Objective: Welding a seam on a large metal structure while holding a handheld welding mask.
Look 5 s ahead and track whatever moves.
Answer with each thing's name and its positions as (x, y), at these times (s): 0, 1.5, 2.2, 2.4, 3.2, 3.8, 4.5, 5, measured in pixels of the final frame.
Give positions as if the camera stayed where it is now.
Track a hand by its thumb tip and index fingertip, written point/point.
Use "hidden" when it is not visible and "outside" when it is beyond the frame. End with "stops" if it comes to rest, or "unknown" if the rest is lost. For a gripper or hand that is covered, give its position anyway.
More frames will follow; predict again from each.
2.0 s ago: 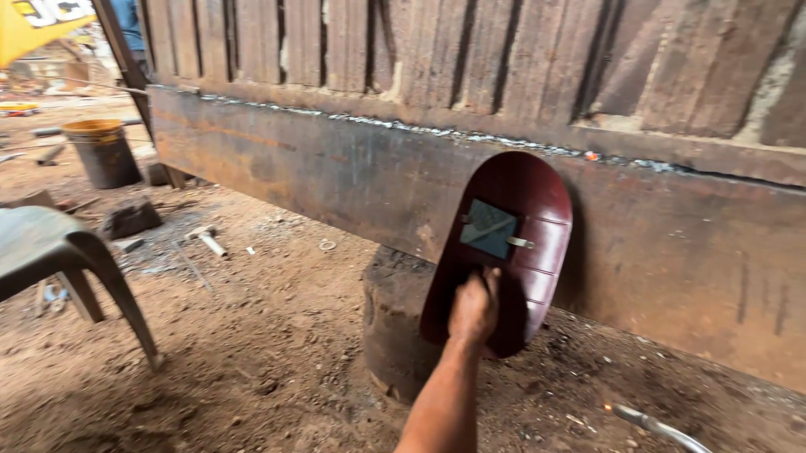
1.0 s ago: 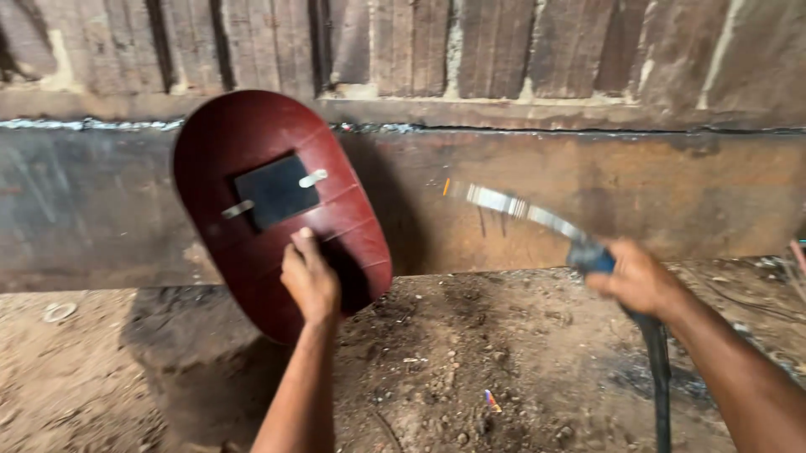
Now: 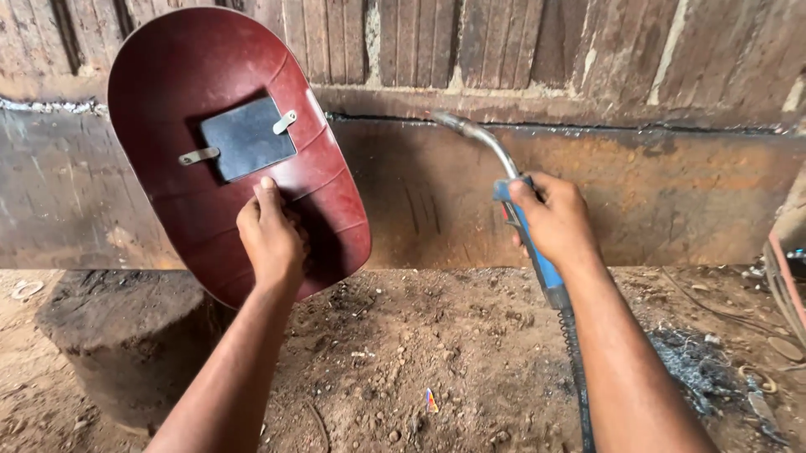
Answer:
dark red handheld welding mask: (237, 157) (438, 129) (444, 135) stops
blue-handled welding torch: (516, 194) (535, 185) stops
left hand: (261, 178)/(283, 211) (426, 165)/(417, 175) (434, 171)/(424, 182) stops
right hand: (513, 187)/(507, 195) (532, 158)/(524, 171) (536, 159)/(529, 174) (535, 160)/(529, 175) (538, 160)/(530, 171) (536, 160)/(529, 171) (530, 164)/(526, 167) (536, 161)/(529, 171)

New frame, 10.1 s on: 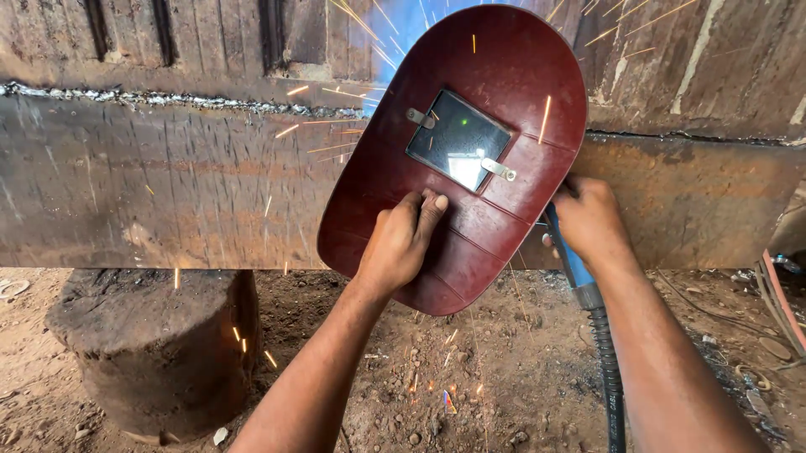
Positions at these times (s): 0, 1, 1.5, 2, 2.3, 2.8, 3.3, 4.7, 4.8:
dark red handheld welding mask: (453, 160) (457, 157) (456, 158) (451, 162) (450, 160) (446, 160) (335, 136) (386, 156) (368, 134)
blue-handled welding torch: (552, 216) (553, 215) (553, 214) (548, 217) (546, 216) (544, 216) (551, 281) (440, 401) (519, 406)
left hand: (441, 197)/(429, 201) (444, 195)/(430, 199) (442, 197)/(431, 201) (440, 198)/(428, 204) (439, 198)/(426, 206) (433, 195)/(419, 198) (352, 172)/(359, 201) (400, 196)/(384, 231) (385, 181)/(370, 216)
right hand: (549, 189)/(542, 196) (551, 185)/(544, 196) (551, 187)/(544, 192) (547, 189)/(540, 193) (545, 190)/(541, 185) (544, 190)/(537, 198) (546, 269)/(536, 270) (516, 384)/(531, 393) (512, 380)/(529, 392)

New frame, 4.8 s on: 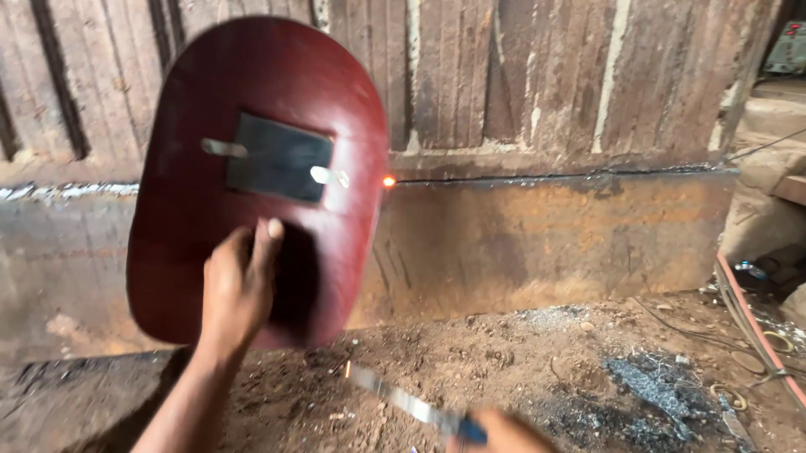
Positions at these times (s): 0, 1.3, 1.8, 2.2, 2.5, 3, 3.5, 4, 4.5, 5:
dark red handheld welding mask: (258, 185) (209, 206) (228, 199) (269, 199) (350, 205) (382, 204) stops
blue-handled welding torch: (469, 429) (508, 242) (480, 243) (474, 236) (475, 240) (492, 267) (492, 269) (487, 261) stops
left hand: (279, 225)/(277, 260) (229, 217)/(246, 253) (242, 217)/(257, 250) (273, 223)/(288, 248) (340, 239)/(332, 236) (371, 241)/(368, 244) stops
right hand: (457, 402)/(479, 413) (494, 229)/(498, 257) (476, 223)/(480, 263) (470, 214)/(476, 257) (472, 216)/(478, 252) (472, 223)/(469, 247) stops

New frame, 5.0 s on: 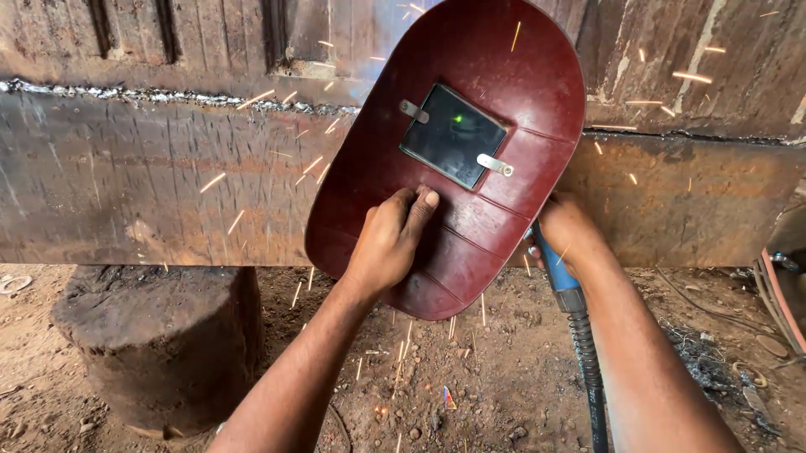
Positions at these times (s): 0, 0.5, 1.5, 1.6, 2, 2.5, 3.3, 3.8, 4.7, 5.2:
dark red handheld welding mask: (447, 159) (447, 160) (449, 161) (449, 162) (452, 161) (449, 161) (252, 136) (242, 137) (268, 136) (368, 155)
blue-handled welding torch: (538, 234) (538, 232) (538, 239) (538, 240) (539, 243) (539, 237) (591, 192) (521, 187) (481, 195) (481, 195)
left hand: (433, 194)/(423, 201) (433, 195)/(423, 200) (435, 198)/(426, 203) (434, 197)/(425, 203) (436, 197)/(426, 201) (435, 197)/(425, 207) (272, 159)/(291, 192) (259, 156)/(277, 192) (275, 160)/(289, 194) (357, 186)/(354, 204)
right hand: (528, 194)/(520, 219) (531, 196)/(521, 217) (527, 197)/(518, 218) (528, 196)/(519, 217) (523, 196)/(515, 219) (528, 197)/(518, 219) (584, 197)/(586, 188) (521, 184)/(512, 180) (479, 191)/(475, 195) (476, 191)/(473, 196)

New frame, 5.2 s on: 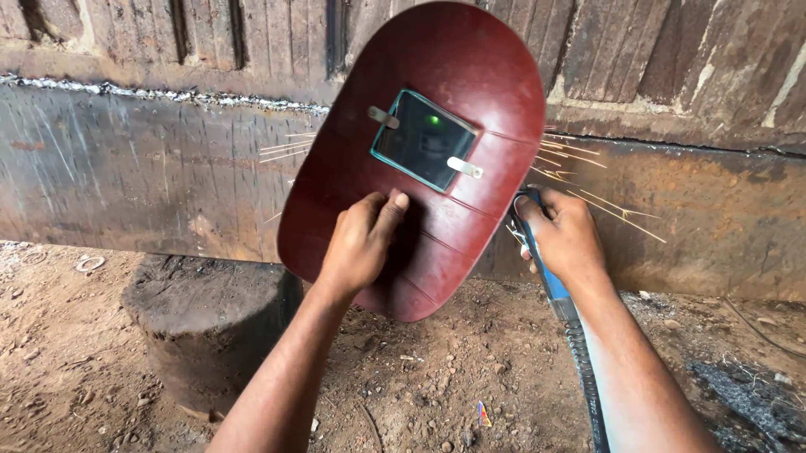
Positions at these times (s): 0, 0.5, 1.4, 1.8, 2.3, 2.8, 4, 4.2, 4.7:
dark red handheld welding mask: (413, 161) (424, 160) (428, 162) (425, 163) (426, 164) (431, 168) stops
blue-handled welding torch: (525, 204) (530, 209) (529, 213) (529, 209) (529, 210) (530, 214) (532, 216) stops
left hand: (402, 192)/(397, 208) (414, 195)/(407, 218) (417, 197)/(414, 219) (416, 197)/(413, 222) (417, 198)/(413, 226) (420, 203)/(413, 217) (421, 209)/(410, 216) stops
right hand: (521, 200)/(517, 204) (525, 201)/(518, 205) (522, 203)/(513, 208) (522, 204)/(514, 205) (522, 203)/(512, 202) (525, 203)/(514, 205) (511, 204)/(516, 221) stops

